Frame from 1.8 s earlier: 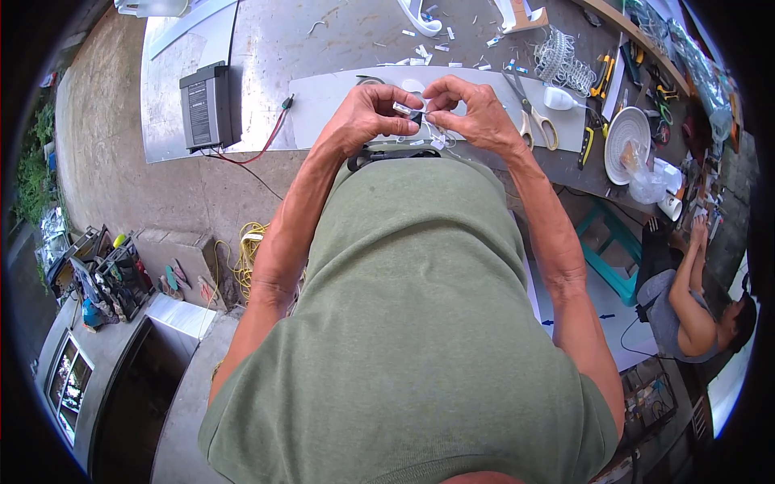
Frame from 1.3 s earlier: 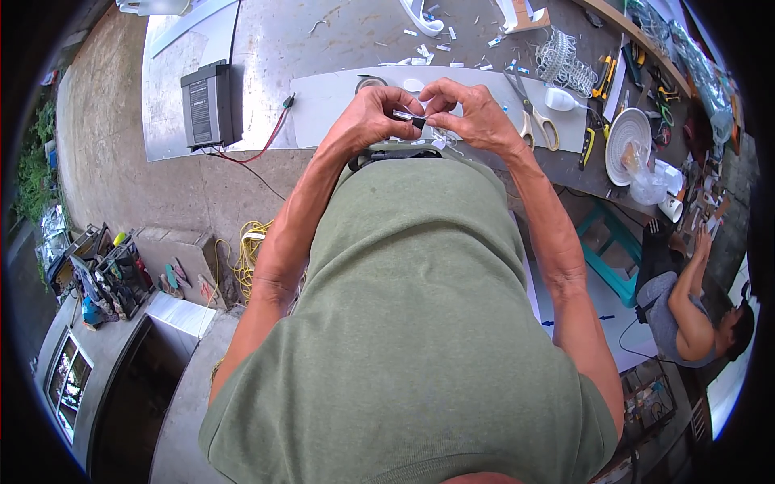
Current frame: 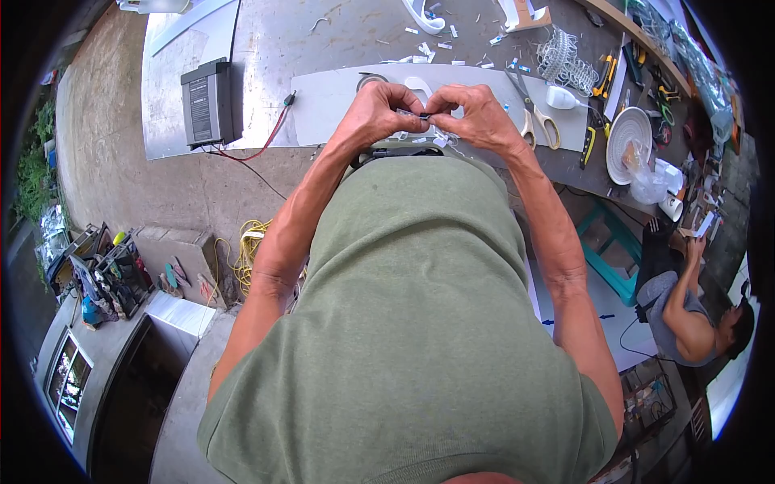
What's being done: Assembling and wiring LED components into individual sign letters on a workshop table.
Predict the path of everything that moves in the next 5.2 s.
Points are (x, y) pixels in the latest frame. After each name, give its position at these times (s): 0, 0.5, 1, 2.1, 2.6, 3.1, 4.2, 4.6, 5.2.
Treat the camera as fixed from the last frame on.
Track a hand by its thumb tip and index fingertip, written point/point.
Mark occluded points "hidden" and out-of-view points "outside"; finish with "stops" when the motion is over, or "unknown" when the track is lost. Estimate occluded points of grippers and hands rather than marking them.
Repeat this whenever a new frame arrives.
left hand: (424, 129)/(418, 118) (425, 132)/(420, 119) (427, 127)/(423, 120) (429, 123)/(428, 123) (426, 117)/(426, 118) (426, 109)/(425, 112) (433, 116)/(434, 118) (427, 110)/(429, 116) (428, 104)/(424, 107)

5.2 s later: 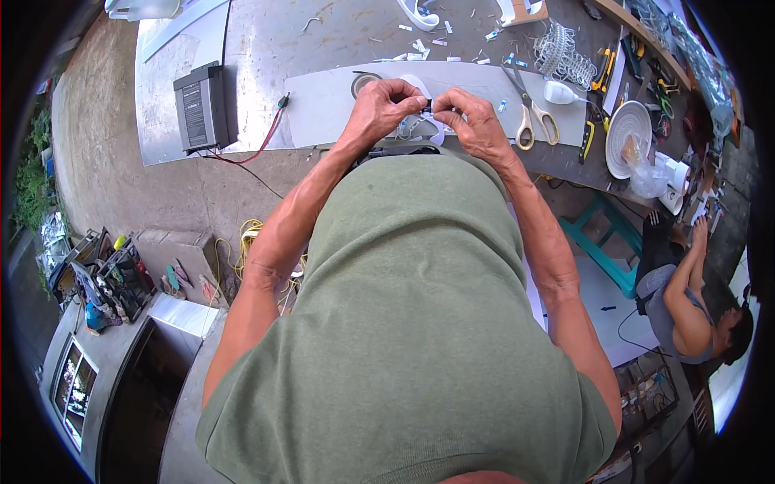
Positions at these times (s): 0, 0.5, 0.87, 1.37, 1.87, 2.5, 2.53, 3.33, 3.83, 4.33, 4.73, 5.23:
wired white LED modules with black tape: (427, 109) (431, 116) (431, 115) (432, 113) (432, 112) (434, 119) (434, 119) (429, 121) (434, 121) stops
left hand: (424, 102)/(420, 104) (428, 110)/(427, 115) (428, 111)/(428, 114) (427, 117)/(426, 115) (428, 115)/(426, 115) (429, 126)/(427, 120) (428, 126)/(427, 120) (425, 114)/(428, 118) (430, 119)/(427, 124) (432, 121)/(433, 122) (432, 127)/(431, 126) (428, 123)/(426, 119)
right hand: (438, 116)/(438, 110) (437, 116)/(439, 109) (438, 115)/(440, 108) (437, 119)/(435, 93) (437, 118)/(433, 107) (440, 121)/(437, 113) (440, 121)/(436, 113) (449, 116)/(434, 114) (442, 124)/(439, 99) (448, 123)/(439, 96) (450, 128)/(437, 99) (441, 128)/(430, 102)

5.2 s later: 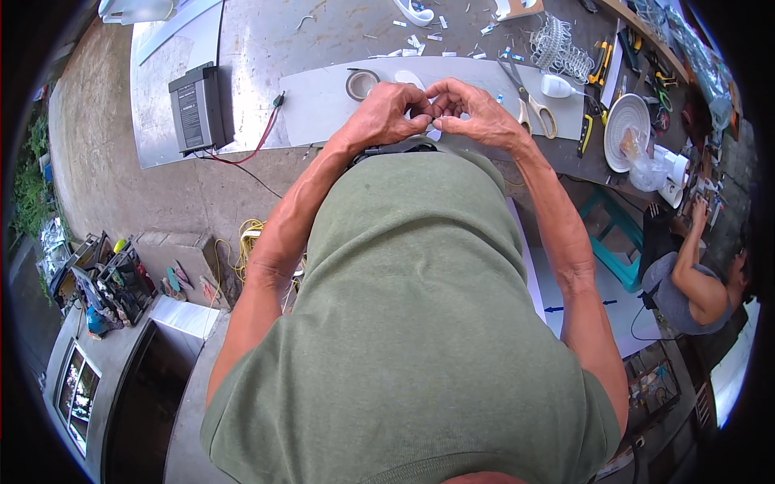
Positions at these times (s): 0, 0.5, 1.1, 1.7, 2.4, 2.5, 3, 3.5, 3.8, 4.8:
wired white LED modules with black tape: (434, 120) (435, 116) (433, 116) (429, 112) (437, 109) (437, 112) (436, 110) (435, 111) (432, 111) (429, 95)
left hand: (425, 119)/(423, 115) (429, 106)/(428, 110) (431, 121)/(424, 123) (430, 117)/(422, 119) (429, 110)/(431, 109) (429, 111)/(432, 108) (432, 116)/(428, 111) (432, 111)/(428, 110) (432, 111)/(426, 113) (421, 97)/(426, 96)
right hand: (438, 124)/(426, 98) (442, 115)/(435, 99) (438, 115)/(436, 109) (433, 111)/(439, 107) (447, 101)/(437, 94) (443, 104)/(434, 101) (438, 108)/(439, 110) (439, 106)/(438, 109) (438, 106)/(436, 112) (430, 104)/(437, 87)

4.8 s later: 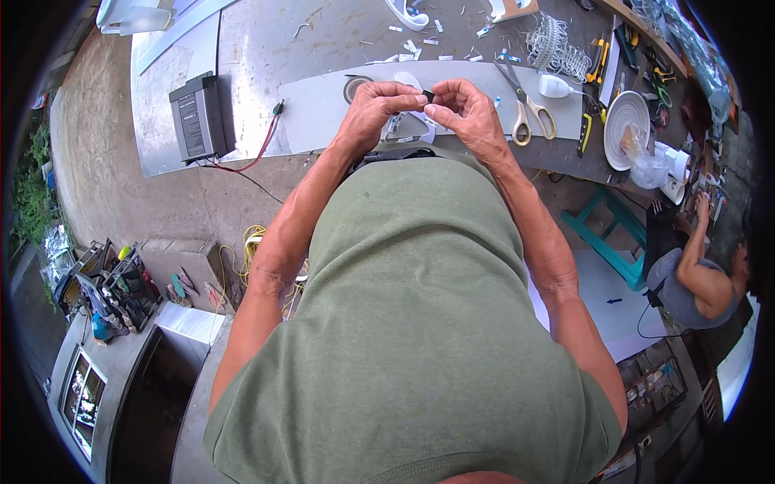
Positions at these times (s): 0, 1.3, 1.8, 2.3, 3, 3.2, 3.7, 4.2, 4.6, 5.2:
wired white LED modules with black tape: (426, 99) (433, 103) (432, 107) (436, 107) (436, 115) (439, 116) (440, 113) (437, 110) (438, 112) (426, 98)
left hand: (419, 101)/(424, 100) (424, 108)/(426, 108) (422, 109)/(425, 110) (423, 111)/(426, 110) (427, 118)/(430, 116) (429, 119)/(431, 117) (430, 118)/(430, 117) (438, 117)/(428, 117) (438, 120)/(432, 118) (418, 102)/(420, 101)
right hand: (428, 109)/(434, 91) (436, 111)/(434, 95) (438, 113)/(433, 101) (440, 116)/(443, 101) (441, 109)/(440, 108) (443, 106)/(441, 111) (444, 107)/(443, 110) (444, 105)/(442, 110) (445, 105)/(440, 112) (435, 109)/(440, 93)

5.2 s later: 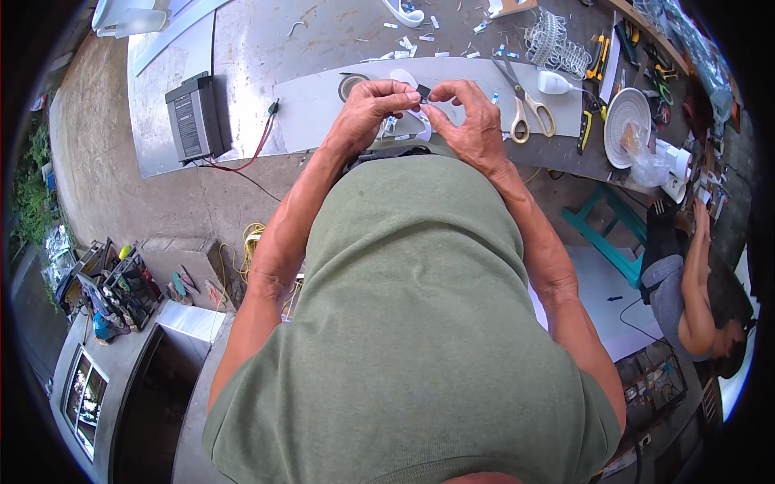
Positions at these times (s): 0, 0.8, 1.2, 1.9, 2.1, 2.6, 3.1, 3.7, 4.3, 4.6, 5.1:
wired white LED modules with black tape: (423, 96) (424, 100) (427, 103) (428, 106) (428, 107) (426, 113) (430, 105) (425, 108) stops
right hand: (431, 108)/(437, 90) (434, 106)/(433, 96) (435, 103)/(439, 102) (429, 111)/(431, 97) (431, 113)/(431, 91) (431, 120)/(427, 92) (431, 110)/(434, 88) (432, 113)/(429, 89) (426, 120)/(426, 101) stops

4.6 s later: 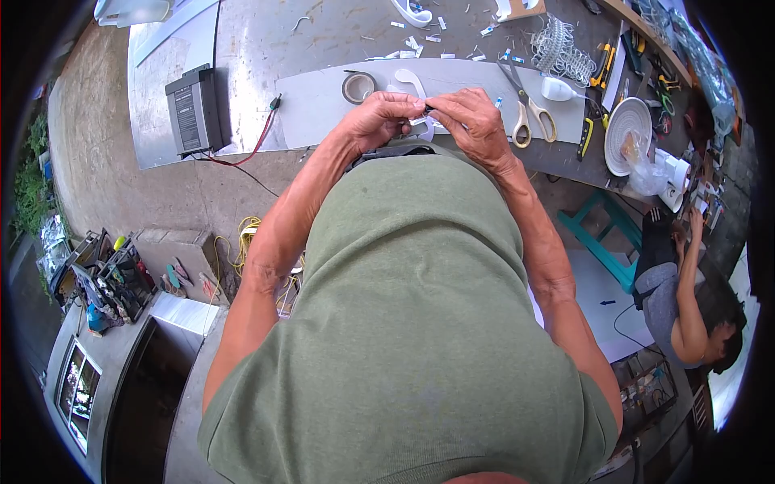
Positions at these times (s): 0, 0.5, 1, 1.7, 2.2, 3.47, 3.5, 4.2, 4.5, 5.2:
left hand: (419, 106)/(422, 108) (419, 108)/(422, 113) (426, 109)/(426, 112) (430, 121)/(426, 112) (429, 115)/(425, 116) (426, 117)/(426, 108) (426, 117)/(426, 108) (433, 116)/(426, 112) (425, 113)/(426, 113) (416, 104)/(420, 105)
right hand: (433, 119)/(431, 103) (435, 119)/(431, 107) (437, 112)/(434, 103) (436, 114)/(438, 123) (438, 114)/(443, 109) (437, 116)/(441, 112) (438, 116)/(442, 112) (440, 113)/(444, 109) (438, 118)/(437, 107) (427, 118)/(432, 101)

